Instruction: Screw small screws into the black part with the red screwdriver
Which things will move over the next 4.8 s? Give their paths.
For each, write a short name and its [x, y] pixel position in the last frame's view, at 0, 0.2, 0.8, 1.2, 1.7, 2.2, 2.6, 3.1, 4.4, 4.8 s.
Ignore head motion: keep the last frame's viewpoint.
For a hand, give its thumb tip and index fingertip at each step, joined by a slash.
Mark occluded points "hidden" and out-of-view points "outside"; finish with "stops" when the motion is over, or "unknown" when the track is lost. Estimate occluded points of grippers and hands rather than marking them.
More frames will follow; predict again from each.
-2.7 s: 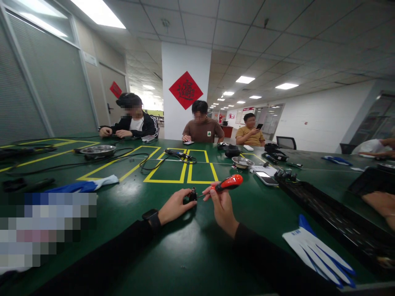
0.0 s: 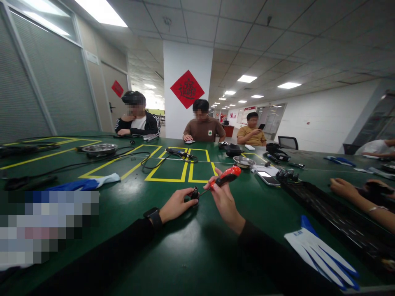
red and black screwdriver: [222, 179] [223, 181] [223, 189] [222, 188] [223, 188] [223, 186] [221, 187] [221, 185] [220, 186] [221, 177]
right hand: [216, 184]/[216, 173] [212, 186]/[213, 181] [210, 190]/[213, 185] [209, 190]/[211, 186] [211, 190]/[211, 187] [210, 190]/[211, 187] [211, 192]/[210, 183] [211, 193]/[209, 186] [210, 192]/[209, 187] [213, 186]/[213, 180]

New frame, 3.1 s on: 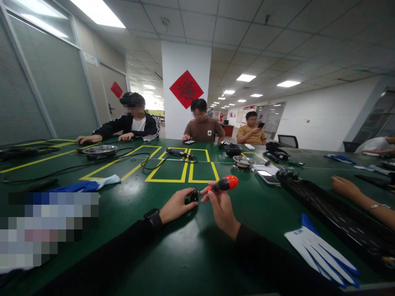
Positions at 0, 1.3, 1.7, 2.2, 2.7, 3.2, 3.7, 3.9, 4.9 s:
red and black screwdriver: [220, 186] [220, 186] [220, 177] [242, 183] [222, 186] [211, 189] [207, 190] [206, 190] [211, 188]
left hand: [196, 204]/[198, 195] [197, 201]/[199, 196] [197, 201]/[198, 198] [198, 208]/[198, 188] [191, 192]/[195, 183] [177, 190]/[175, 190] [178, 191]/[175, 191] [178, 191]/[176, 191] [183, 188]/[182, 189]
right hand: [211, 193]/[209, 187] [209, 193]/[208, 188] [212, 186]/[212, 180] [237, 179]/[233, 180] [225, 181]/[221, 182] [212, 189]/[213, 185] [208, 191]/[209, 187] [208, 192]/[209, 187] [213, 187]/[214, 184]

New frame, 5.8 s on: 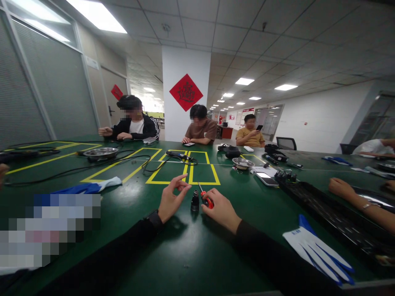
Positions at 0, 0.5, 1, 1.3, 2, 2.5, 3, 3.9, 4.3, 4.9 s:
red and black screwdriver: [206, 198] [203, 203] [203, 203] [203, 203] [203, 203] [203, 203] [203, 203] [204, 209] [204, 207] [233, 186]
left hand: [188, 188]/[186, 175] [198, 198]/[199, 184] [196, 192]/[196, 183] [200, 209]/[198, 188] [199, 210]/[196, 202] [199, 210]/[198, 201] [198, 208]/[199, 200] stops
right hand: [205, 205]/[205, 199] [203, 202]/[203, 202] [205, 199]/[204, 199] [202, 203]/[202, 203] [199, 206]/[200, 205] [199, 205]/[198, 205] [213, 196]/[203, 191] [205, 205]/[199, 204] [207, 205]/[202, 203] [225, 188]/[222, 184]

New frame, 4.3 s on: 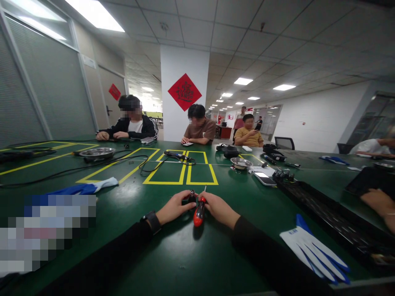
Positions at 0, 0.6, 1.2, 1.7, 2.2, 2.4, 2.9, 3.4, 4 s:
red and black screwdriver: [201, 207] [230, 186] [217, 193] [216, 185] [217, 183] [219, 183] [215, 179] [234, 183] [212, 188]
left hand: [196, 204]/[199, 197] [196, 206]/[198, 199] [197, 206]/[197, 201] [197, 205]/[198, 200] [197, 207]/[198, 199] [197, 204]/[199, 198] [196, 204]/[199, 200] [196, 209]/[197, 195] [174, 190]/[172, 191]
right hand: [205, 205]/[200, 203] [222, 188]/[219, 184] [208, 199]/[206, 194] [207, 193]/[208, 186] [208, 190]/[210, 185] [209, 190]/[212, 185] [210, 188]/[211, 183] [228, 181]/[225, 181] [208, 190]/[209, 184]

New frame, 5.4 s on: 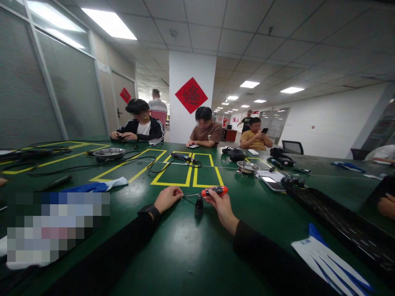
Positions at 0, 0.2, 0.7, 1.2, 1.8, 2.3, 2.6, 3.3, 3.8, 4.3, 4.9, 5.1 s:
red and black screwdriver: [209, 192] [210, 192] [212, 192] [213, 191] [214, 190] [213, 206] stops
left hand: [183, 195]/[181, 195] [183, 195]/[181, 195] [183, 194]/[182, 195] [184, 197]/[183, 197] [186, 195]/[184, 195] [182, 184]/[184, 188] [194, 198]/[195, 203] [202, 206]/[199, 194] [201, 211]/[203, 195] [202, 212]/[202, 204] stops
right hand: [211, 190]/[210, 189] [211, 190]/[210, 189] [214, 189]/[212, 188] [215, 189]/[214, 187] [216, 188]/[215, 187] [215, 208]/[210, 209] [212, 200]/[208, 196] [207, 205]/[206, 204] [207, 207]/[207, 206] [203, 208]/[202, 207] [212, 200]/[207, 198] [212, 204]/[206, 202]

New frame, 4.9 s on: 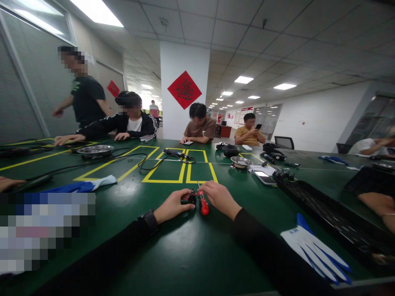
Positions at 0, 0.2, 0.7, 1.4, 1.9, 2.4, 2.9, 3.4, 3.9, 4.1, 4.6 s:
red and black screwdriver: [203, 202] [203, 203] [202, 194] [220, 187] [218, 188] [216, 180] [217, 179] [220, 178] [217, 183] stops
right hand: [204, 195]/[199, 194] [205, 199]/[199, 198] [207, 194]/[204, 190] [209, 193]/[205, 191] [207, 193]/[206, 190] [207, 189]/[208, 184] [210, 187]/[212, 179] [211, 188]/[212, 177] [209, 191]/[209, 185] [209, 192]/[209, 185] [207, 192]/[211, 183]

